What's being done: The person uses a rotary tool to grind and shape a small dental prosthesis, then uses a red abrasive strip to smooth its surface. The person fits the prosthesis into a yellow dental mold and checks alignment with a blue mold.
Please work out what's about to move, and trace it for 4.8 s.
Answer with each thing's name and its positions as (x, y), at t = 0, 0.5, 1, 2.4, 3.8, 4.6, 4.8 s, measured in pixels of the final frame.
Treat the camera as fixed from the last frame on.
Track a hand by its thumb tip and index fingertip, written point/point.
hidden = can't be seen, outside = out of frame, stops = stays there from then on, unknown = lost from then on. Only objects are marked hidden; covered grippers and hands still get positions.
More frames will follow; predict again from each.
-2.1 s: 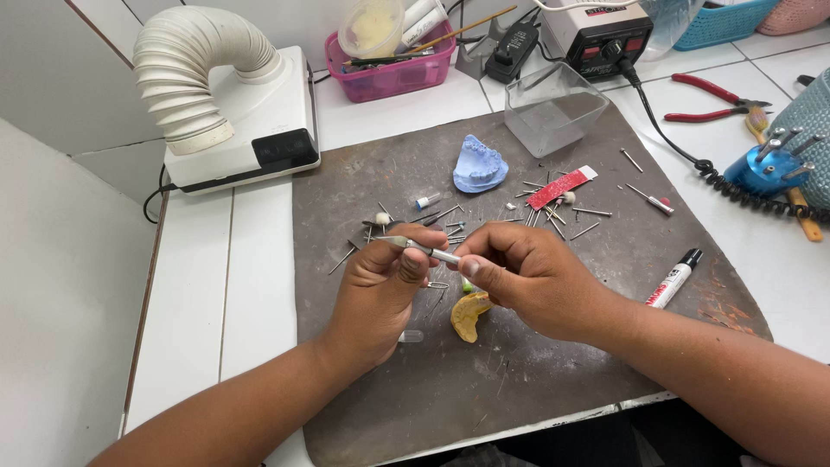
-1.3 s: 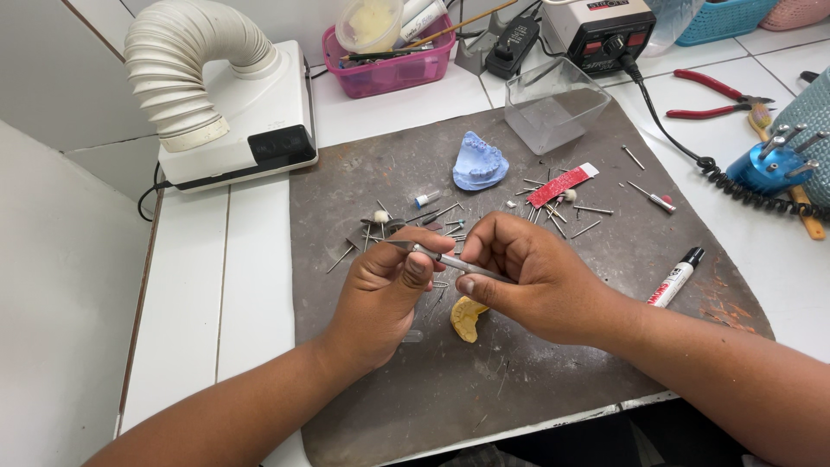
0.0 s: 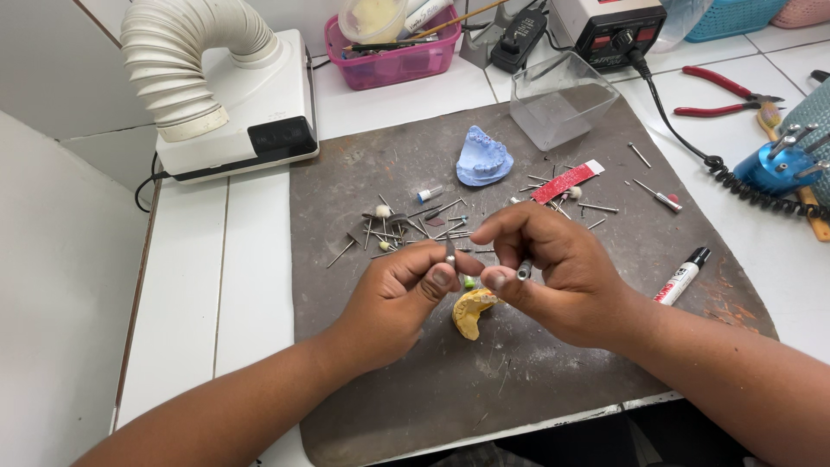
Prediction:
silver craft knife handle: (525, 269) (523, 272) (537, 261) (572, 250) (533, 294) (635, 232) (602, 246)
craft knife blade with collet: (450, 245) (471, 269) (481, 259) (497, 262) hidden (530, 233) (507, 252)
small silver knife collar: (450, 259) (469, 282) (470, 273) (467, 275) hidden (464, 290) (458, 281)
left hand: (452, 270)/(476, 274) (473, 295)/(483, 297) (470, 287)/(478, 279) (466, 291)/(472, 269) (469, 309)/(469, 302) (462, 302)/(465, 301) (462, 293)/(471, 286)
right hand: (490, 281)/(484, 249) (486, 273)/(488, 273) (495, 254)/(497, 252) (517, 255)/(518, 249) (480, 295)/(483, 289) (547, 231)/(548, 238) (532, 251)/(533, 251)

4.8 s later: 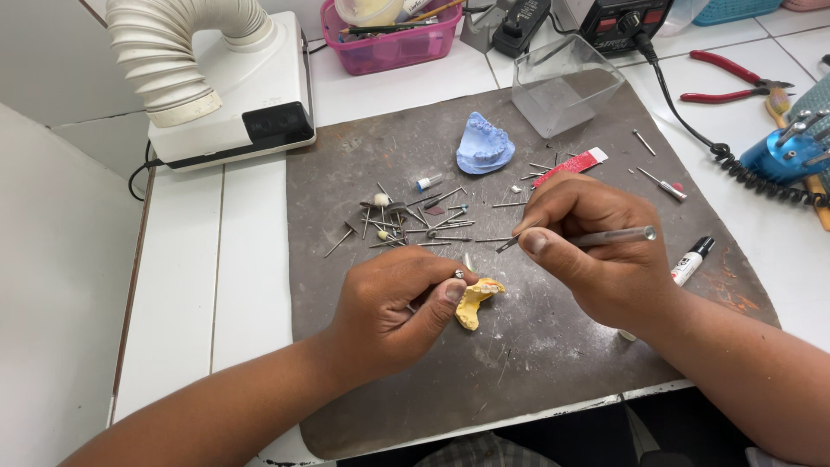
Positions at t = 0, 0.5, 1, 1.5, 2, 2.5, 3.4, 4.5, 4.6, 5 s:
silver craft knife handle: (607, 237) (590, 284) (585, 296) (574, 297) (570, 296) (567, 296) (554, 294) (515, 239) (500, 240) (487, 265)
craft knife blade with collet: (508, 244) (500, 268) (499, 275) (491, 278) (488, 279) (487, 279) hidden (437, 230) (430, 229) (415, 234)
small silver knife collar: (458, 274) (468, 285) (465, 286) (475, 285) (475, 286) (474, 288) (471, 280) (443, 244) (441, 242) (436, 246)
left hand: (462, 286)/(471, 278) (472, 303)/(483, 281) (474, 301)/(485, 278) (475, 306)/(477, 280) (476, 308)/(479, 282) (475, 309)/(478, 284) (472, 296)/(472, 275) (444, 259)/(455, 237) (438, 257)/(447, 238) (432, 260)/(443, 241)
right hand: (534, 243)/(535, 243) (519, 267)/(522, 261) (516, 277)/(520, 267) (509, 279)/(511, 268) (505, 279)/(509, 272) (503, 280)/(507, 272) (489, 281)/(495, 270) (514, 258)/(503, 244) (502, 257)/(496, 250) (479, 277)/(474, 259)

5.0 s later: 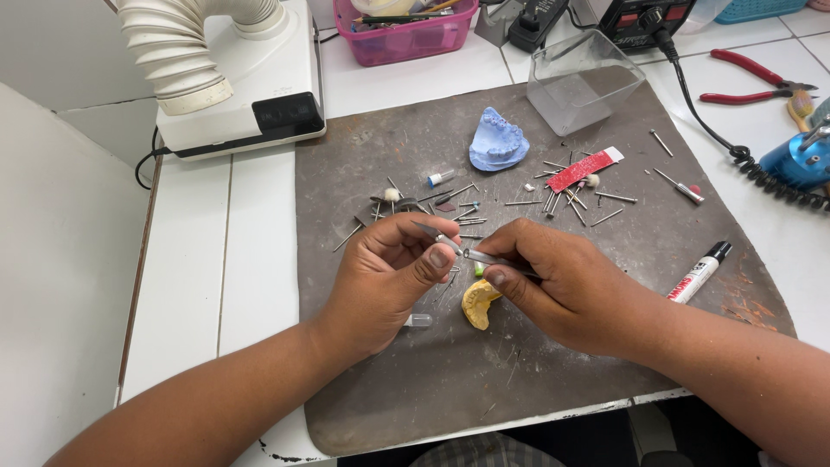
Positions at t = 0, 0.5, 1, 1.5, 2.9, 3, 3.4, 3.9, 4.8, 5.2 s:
silver craft knife handle: (498, 263) (497, 264) (498, 265) (501, 259) (489, 248) (500, 252) (501, 252) (491, 248) (502, 252) (499, 270)
craft knife blade with collet: (427, 230) (431, 240) (432, 248) (430, 247) (426, 239) (427, 237) (427, 237) (425, 238) (426, 247) (421, 268)
small silver knife collar: (447, 243) (453, 249) (457, 252) (459, 250) (452, 242) (452, 240) (450, 240) (450, 241) (453, 248) (449, 268)
left hand: (443, 256)/(455, 238) (449, 262)/(458, 240) (453, 271)/(450, 241) (452, 270)/(451, 242) (446, 261)/(448, 236) (445, 262)/(447, 236) (445, 257)/(447, 236) (446, 257)/(448, 237) (450, 266)/(452, 239) (463, 288)/(459, 268)
right hand: (490, 275)/(485, 256) (489, 280)/(484, 261) (490, 280)/(486, 262) (491, 277)/(496, 254) (496, 259)/(497, 247) (488, 276)/(505, 239) (486, 275)/(505, 244) (499, 262)/(500, 249) (498, 269)/(511, 254) (492, 290)/(515, 265)

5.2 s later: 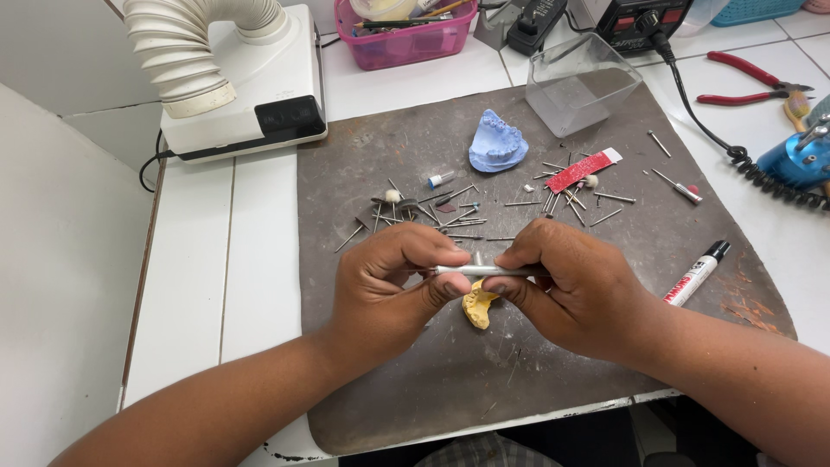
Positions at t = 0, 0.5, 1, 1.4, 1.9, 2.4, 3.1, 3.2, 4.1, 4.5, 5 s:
silver craft knife handle: (499, 271) (489, 280) (478, 255) (517, 211) (496, 255) (539, 259) stops
craft knife blade with collet: (423, 270) (419, 274) (407, 249) (450, 202) (433, 239) (447, 248) stops
small silver knife collar: (450, 270) (449, 278) (441, 252) (484, 208) (461, 255) (487, 260) stops
thin metal dental bur: hidden hidden hidden hidden hidden hidden hidden hidden outside outside (230, 409)
left hand: (464, 288)/(460, 269) (464, 293)/(460, 275) (445, 273)/(452, 234) (419, 243)/(393, 193) (463, 292)/(462, 258) (454, 297)/(447, 259) (448, 258)/(441, 221) (444, 250)/(435, 216) (454, 269)/(461, 219) (463, 360)/(480, 317) outside/(427, 283)
right hand: (492, 291)/(515, 266) (488, 294)/(501, 280) (481, 270)/(496, 259) (517, 226)/(533, 218) (515, 268)/(519, 254) outside outside outside unknown

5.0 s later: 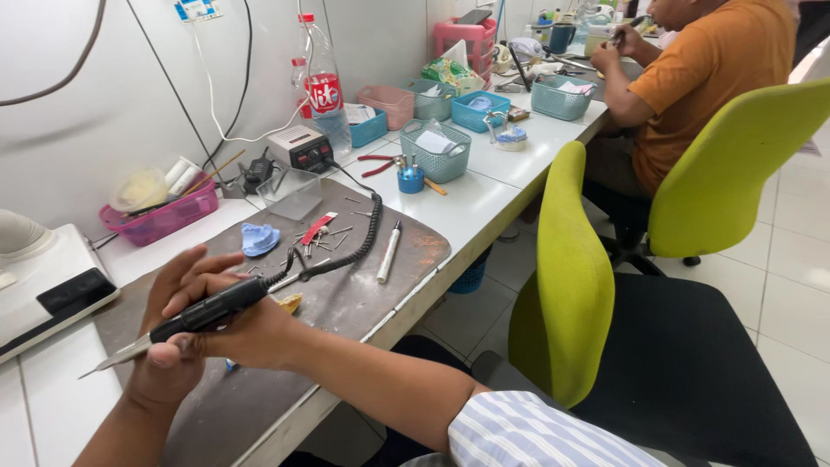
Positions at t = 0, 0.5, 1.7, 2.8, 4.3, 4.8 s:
black and silver rotary handpiece with coiled cord: (201, 315) (138, 301) (219, 271) (374, 175) hidden (425, 72)
thin metal dental bur: (88, 374) hidden (134, 289) hidden hidden hidden
left hand: (149, 356)/(209, 255) (68, 291)/(135, 285) (112, 301)/(153, 270) (192, 339)/(190, 322) (202, 310)/(196, 301) (199, 330)/(189, 307)
right hand: (175, 345)/(185, 314) (199, 328)/(194, 295) (229, 295)/(260, 268) (343, 190)/(362, 190) (454, 80)/(453, 89) (405, 90)/(407, 90)

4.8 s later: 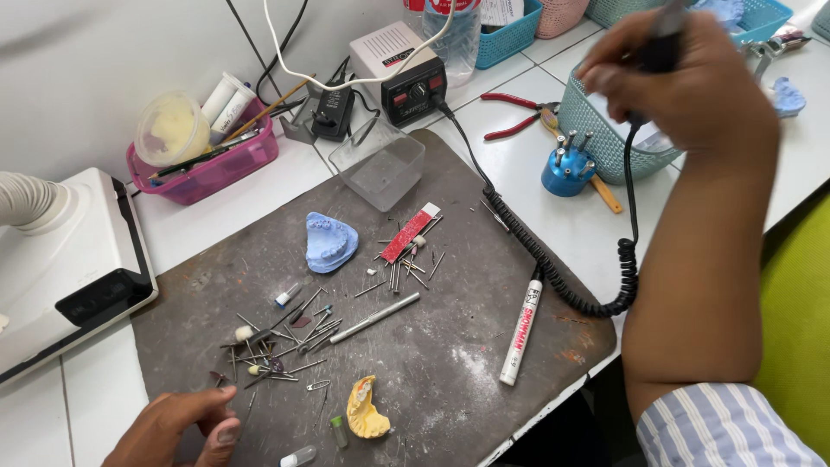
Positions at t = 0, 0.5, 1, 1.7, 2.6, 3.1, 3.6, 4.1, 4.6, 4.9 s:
black and silver rotary handpiece with coiled cord: (661, 45) (464, 160) (473, 155) (467, 163) (417, 365) outside outside outside outside outside
left hand: (235, 424)/(223, 385) (249, 423)/(242, 400) (246, 439)/(243, 413) (248, 447)/(243, 413) outside/(361, 453) outside outside outside outside outside
right hand: (602, 78)/(603, 74) (481, 187)/(481, 170) (496, 188)/(486, 163) (487, 200)/(492, 177) (415, 399)/(400, 385) outside outside outside outside outside

